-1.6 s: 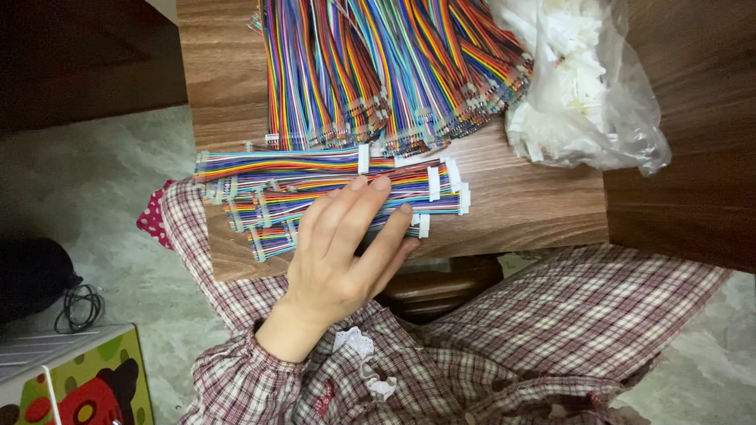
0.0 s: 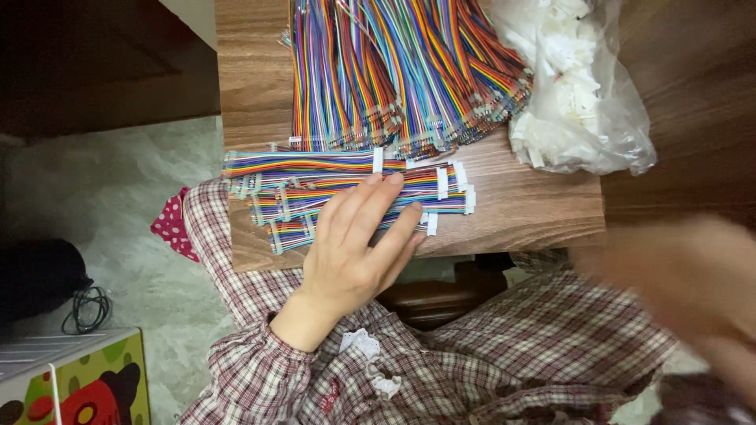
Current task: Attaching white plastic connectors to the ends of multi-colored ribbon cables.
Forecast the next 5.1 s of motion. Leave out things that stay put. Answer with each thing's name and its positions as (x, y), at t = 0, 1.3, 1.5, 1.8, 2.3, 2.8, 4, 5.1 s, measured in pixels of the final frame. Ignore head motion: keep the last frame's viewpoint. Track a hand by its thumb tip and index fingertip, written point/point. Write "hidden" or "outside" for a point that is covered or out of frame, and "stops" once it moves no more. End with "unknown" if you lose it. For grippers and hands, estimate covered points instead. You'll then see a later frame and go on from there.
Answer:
handful of white plastic connectors: hidden hidden hidden hidden (604, 18) (605, 186) (457, 241) (474, 245)
left hand: (421, 232)/(417, 207) (423, 232)/(418, 209) (423, 232)/(420, 210) (425, 233)/(421, 210) (421, 234)/(419, 212) (396, 230)/(393, 204) (423, 85)/(395, 32) (401, 158)/(409, 137)

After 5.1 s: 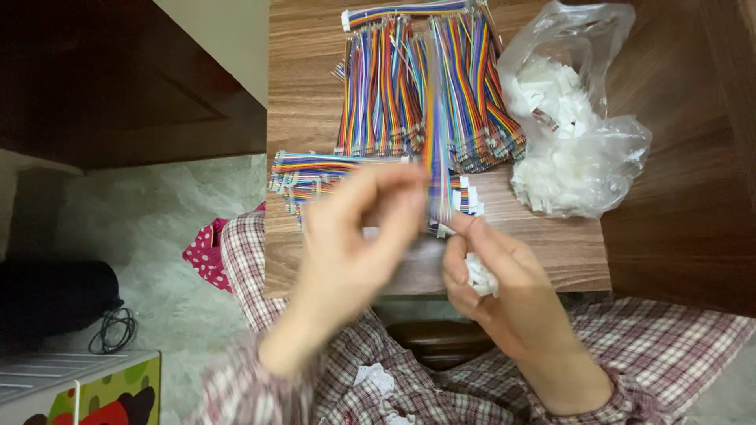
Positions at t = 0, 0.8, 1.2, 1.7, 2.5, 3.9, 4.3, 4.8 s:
handful of white plastic connectors: (481, 275) (467, 309) (472, 319) (468, 343) (485, 298) hidden (479, 310) (475, 322)
rainbow ribbon cable: (435, 148) (382, 236) (381, 255) (378, 280) (396, 357) (395, 350) (395, 305) (394, 356)
left hand: (418, 198)/(425, 182) (419, 278)/(431, 270) (407, 275)/(427, 278) (349, 228)/(372, 224) (428, 322)/(428, 335) (428, 318)/(440, 326) (408, 302)/(425, 307) (427, 334)/(443, 339)
right hand: (469, 226)/(426, 217) (419, 311)/(421, 321) (424, 321)/(429, 333) (421, 345)/(431, 359) (425, 292)/(416, 292) (440, 300)/(423, 299) (482, 267)/(447, 257) (457, 292)/(439, 268)

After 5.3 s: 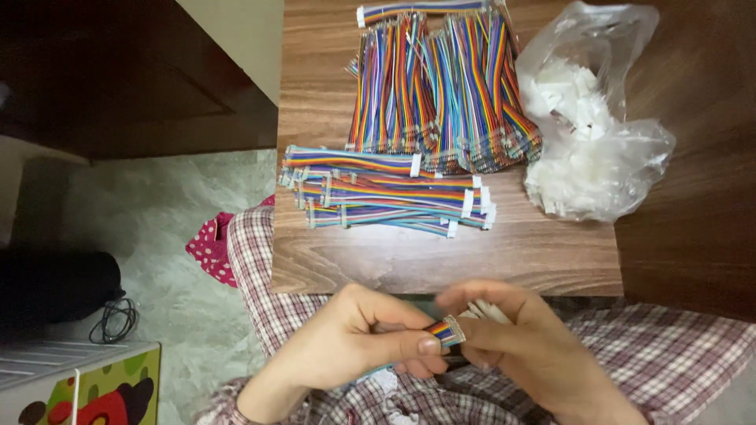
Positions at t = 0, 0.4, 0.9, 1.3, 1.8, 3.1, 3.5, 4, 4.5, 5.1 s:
handful of white plastic connectors: (487, 313) (488, 322) (497, 317) (498, 316) (503, 318) (496, 311) (494, 317) (488, 321) (502, 322) (494, 327)
rainbow ribbon cable: (402, 357) (400, 366) (380, 357) (381, 353) (377, 346) (376, 341) (378, 339) stops
white plastic connector: hidden (446, 321) (461, 325) (460, 325) (457, 324) (451, 315) (447, 320) (442, 318) (453, 324) (446, 323)
left hand: (435, 348)/(447, 354) (446, 362)/(451, 374) (427, 348)/(435, 360) (429, 344)/(436, 359) (435, 338)/(427, 354) (433, 329)/(421, 344) (432, 326)/(420, 344) (429, 327)/(417, 345) (422, 318)/(429, 337) (429, 329)/(417, 357)
right hand: (456, 324)/(440, 306) (457, 322)/(443, 326) (467, 324)/(452, 319) (465, 324)/(453, 320) (465, 325)/(449, 313) (454, 312)/(449, 311) (449, 322)/(445, 315) (443, 321)/(438, 317) (457, 325)/(451, 317) (448, 325)/(443, 319)

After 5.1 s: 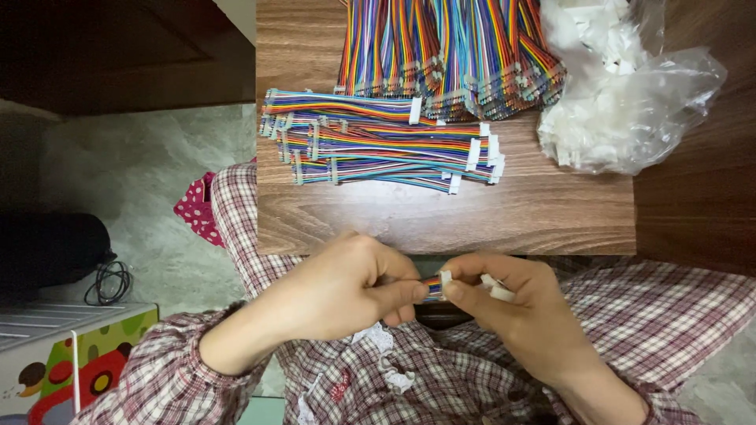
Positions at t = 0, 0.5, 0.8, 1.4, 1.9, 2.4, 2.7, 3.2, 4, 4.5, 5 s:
handful of white plastic connectors: (496, 287) (485, 285) (489, 283) (497, 276) (497, 279) (496, 278) (496, 278) (497, 276) (497, 276) (489, 285) (480, 283)
rainbow ribbon cable: (378, 302) (375, 298) (374, 300) (361, 271) (361, 271) (364, 272) (363, 276) (366, 278) (365, 275) (372, 291) (356, 289)
left hand: (428, 290)/(414, 319) (422, 289)/(407, 316) (428, 289)/(411, 321) (416, 283)/(407, 280) (413, 283)/(404, 270) (408, 283)/(403, 278) (420, 288)/(405, 280) (427, 288)/(413, 286) (420, 284)/(418, 253) (413, 294)/(394, 307) (416, 282)/(405, 294)
right hand: (447, 286)/(442, 279) (437, 287)/(432, 285) (446, 288)/(440, 280) (454, 274)/(447, 277) (453, 278)/(447, 278) (454, 279)/(444, 271) (453, 276)/(445, 276) (457, 274)/(452, 278) (455, 275)/(446, 274) (446, 286)/(436, 281) (439, 282)/(436, 273)

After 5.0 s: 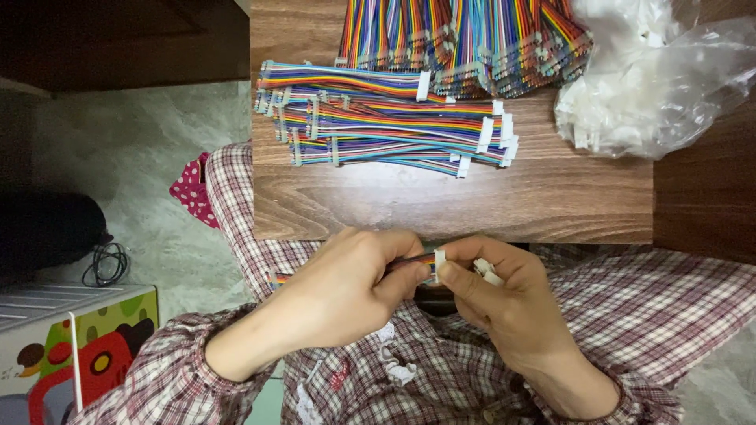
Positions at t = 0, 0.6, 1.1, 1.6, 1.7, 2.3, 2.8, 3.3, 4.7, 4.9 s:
handful of white plastic connectors: (488, 272) (497, 257) (489, 257) (512, 278) (511, 279) (510, 282) (503, 279) (507, 283) (544, 235) (536, 247)
rainbow ribbon cable: (358, 276) (361, 259) (350, 258) (380, 310) (382, 311) (392, 348) (383, 344) (381, 329) (417, 200) (419, 186)
white plastic connector: (439, 264) (454, 252) (447, 253) (466, 266) (466, 265) (457, 266) (453, 260) (456, 262) (487, 198) (490, 187)
left hand: (421, 270)/(409, 283) (416, 268)/(418, 259) (411, 259)/(418, 256) (424, 273)/(423, 284) (426, 270)/(429, 285) (441, 289)/(430, 305) (429, 283)/(421, 283) (431, 277)/(421, 288) (417, 216)/(431, 193) (433, 196)/(438, 161)
right hand: (445, 270)/(442, 260) (464, 250)/(447, 248) (456, 254)/(443, 253) (459, 279)/(442, 256) (460, 275)/(444, 261) (462, 275)/(443, 266) (457, 266)/(460, 296) (460, 270)/(482, 309) (503, 216)/(486, 191) (558, 202)/(525, 193)

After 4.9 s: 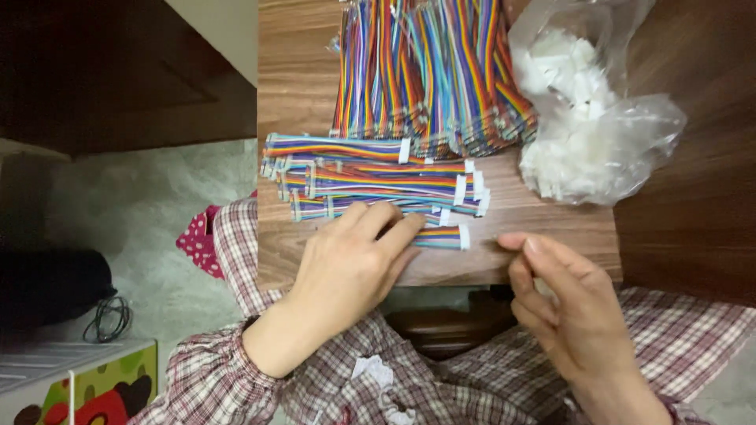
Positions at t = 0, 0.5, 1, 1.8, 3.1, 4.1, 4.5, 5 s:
handful of white plastic connectors: (515, 289) (500, 319) (494, 320) (481, 320) (454, 303) (472, 304) (472, 324) hidden
rainbow ribbon cable: hidden hidden hidden hidden (347, 102) (396, 213) (376, 254) (404, 351)
left hand: (417, 246)/(419, 216) (502, 125)/(498, 92) (499, 131)/(485, 103) (460, 137)/(472, 113) (321, 160)/(299, 167) (435, 282)/(449, 260) (395, 265)/(405, 283) (430, 315)/(441, 332)
right hand: (528, 247)/(500, 240) (479, 268)/(451, 272) (470, 271)/(442, 275) (458, 274)/(429, 276) (425, 259)/(394, 248) (428, 303)/(417, 299) (427, 324)/(419, 331) (467, 285)/(444, 287)

